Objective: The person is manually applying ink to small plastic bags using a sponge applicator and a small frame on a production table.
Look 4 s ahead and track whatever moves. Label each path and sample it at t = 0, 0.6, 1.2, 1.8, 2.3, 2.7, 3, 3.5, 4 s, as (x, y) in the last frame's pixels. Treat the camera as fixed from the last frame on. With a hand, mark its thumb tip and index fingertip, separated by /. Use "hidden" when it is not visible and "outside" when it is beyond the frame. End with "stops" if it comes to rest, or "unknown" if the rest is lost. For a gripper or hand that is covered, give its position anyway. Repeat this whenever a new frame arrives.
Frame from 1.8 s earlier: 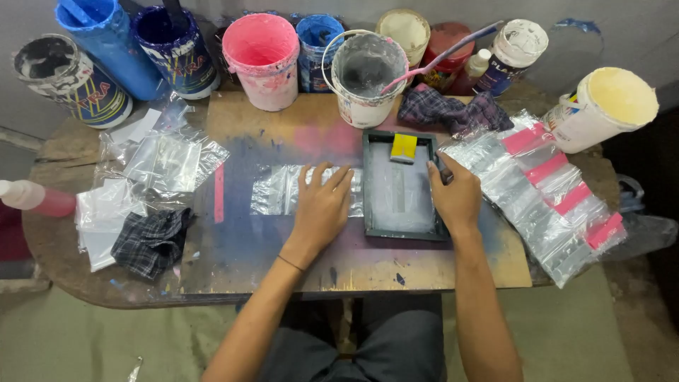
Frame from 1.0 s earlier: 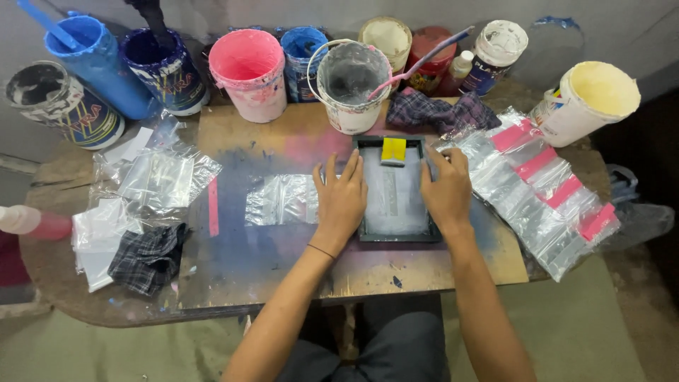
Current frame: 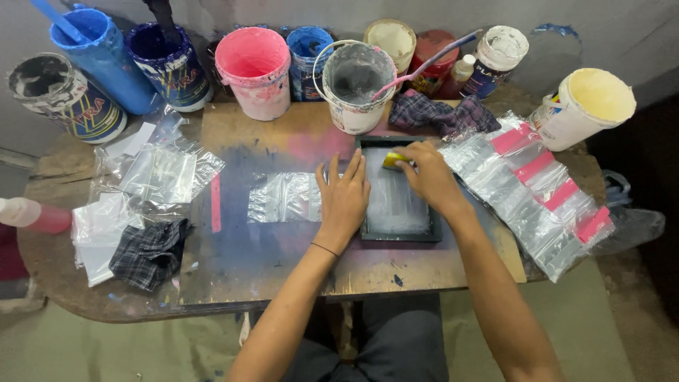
yellow sponge applicator: (395, 160) (394, 201) (401, 167) (400, 196) (400, 188) (388, 169) (386, 208) (396, 179) (390, 194)
right hand: (395, 163)/(392, 154) (405, 212)/(394, 203) (413, 175)/(406, 167) (417, 199)/(402, 197) (412, 190)/(401, 188) (397, 168)/(389, 169) (402, 209)/(388, 210) (403, 179)/(395, 177) (405, 197)/(391, 195)

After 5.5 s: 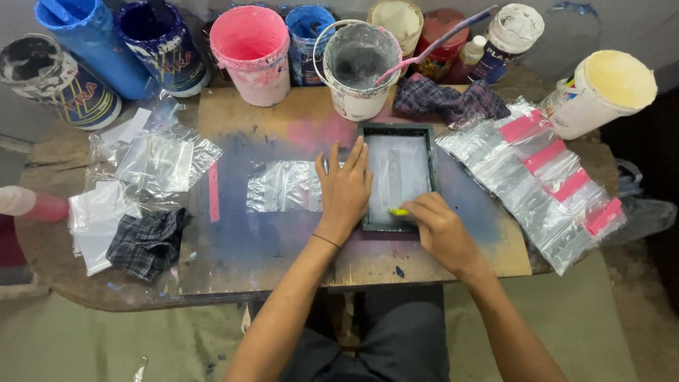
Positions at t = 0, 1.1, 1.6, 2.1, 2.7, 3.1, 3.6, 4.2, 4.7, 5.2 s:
yellow sponge applicator: (399, 212) (403, 213) (401, 143) (403, 210) (393, 167) (398, 212) (387, 144) (392, 212) (392, 165) (401, 199)
right hand: (414, 212)/(400, 208) (417, 215)/(403, 211) (412, 144)/(402, 142) (418, 215)/(401, 211) (406, 169)/(394, 165) (414, 217)/(400, 212) (398, 144)/(389, 144) (409, 212)/(395, 208) (407, 165)/(394, 163) (415, 201)/(402, 196)

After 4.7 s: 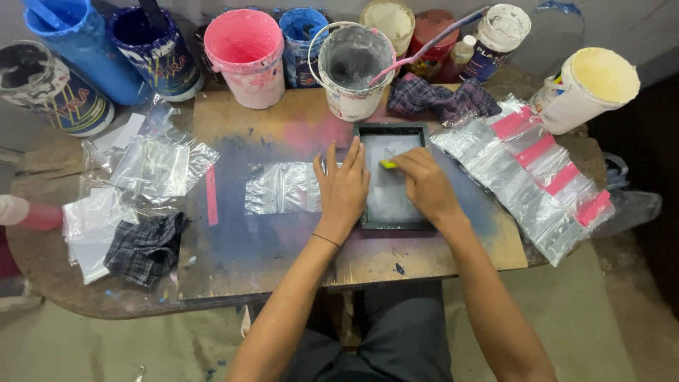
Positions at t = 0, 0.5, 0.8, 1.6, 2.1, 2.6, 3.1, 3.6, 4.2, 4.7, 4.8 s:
yellow sponge applicator: (388, 164) (398, 198) (394, 141) (399, 185) (390, 181) (397, 181) (386, 164) (393, 201) (391, 167) (403, 199) (401, 172)
right hand: (403, 164)/(390, 163) (412, 199)/(399, 194) (410, 140)/(398, 138) (416, 186)/(403, 183) (405, 186)/(391, 183) (411, 181)/(399, 179) (401, 163)/(388, 164) (410, 200)/(393, 197) (403, 170)/(391, 167) (417, 200)/(405, 195) (416, 174)/(404, 172)

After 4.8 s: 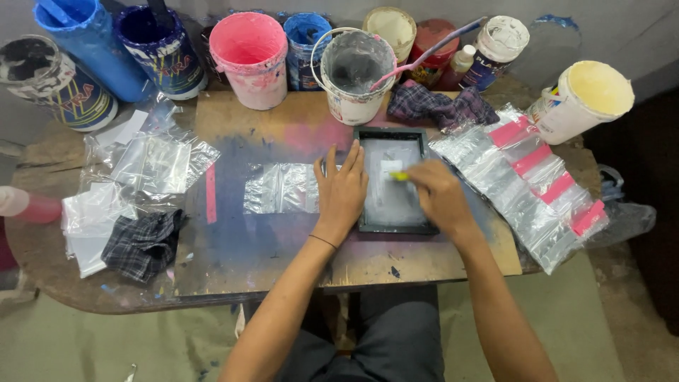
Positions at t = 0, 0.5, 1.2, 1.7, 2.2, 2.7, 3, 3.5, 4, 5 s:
yellow sponge applicator: (399, 176) (401, 175) (392, 160) (394, 216) (383, 143) (385, 214) (395, 180) (389, 197) (398, 152) (395, 168)
right hand: (414, 178)/(402, 176) (417, 177)/(403, 174) (403, 163)/(394, 159) (407, 218)/(394, 213) (391, 143)/(384, 141) (398, 216)/(384, 212) (408, 181)/(396, 179) (402, 203)/(388, 197) (409, 154)/(401, 150) (404, 173)/(397, 166)

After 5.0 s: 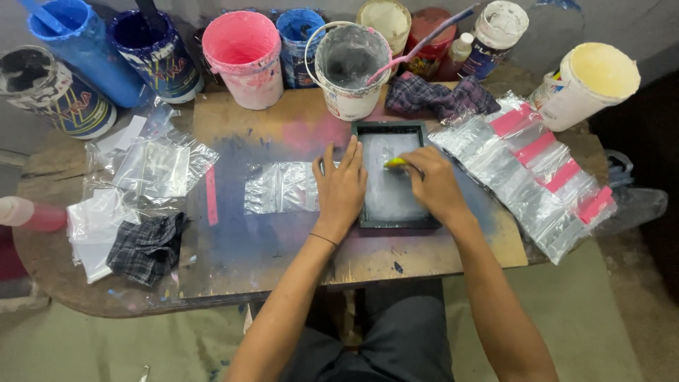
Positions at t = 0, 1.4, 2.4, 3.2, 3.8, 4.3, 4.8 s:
yellow sponge applicator: (395, 162) (385, 167) (386, 157) (392, 150) (392, 199) (395, 205) (394, 198)
right hand: (404, 166)/(396, 160) (401, 169)/(387, 168) (395, 159)/(387, 156) (402, 153)/(393, 149) (407, 200)/(392, 199) (407, 204)/(394, 202) (408, 197)/(394, 196)

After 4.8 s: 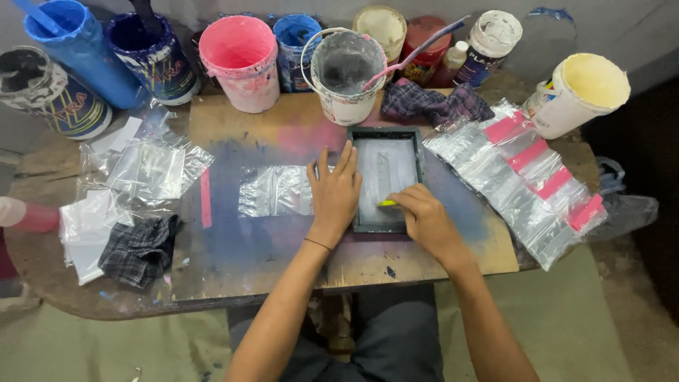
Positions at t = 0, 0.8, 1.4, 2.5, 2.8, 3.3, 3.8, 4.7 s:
yellow sponge applicator: (387, 203) (384, 168) (389, 163) (384, 172) (380, 168) (387, 200) (382, 170) (381, 160)
right hand: (401, 202)/(387, 200) (392, 175)/(385, 167) (399, 170)/(392, 161) (394, 172)/(384, 169) (391, 170)/(381, 169) (398, 201)/(386, 198) (400, 172)/(384, 170) (392, 163)/(381, 158)

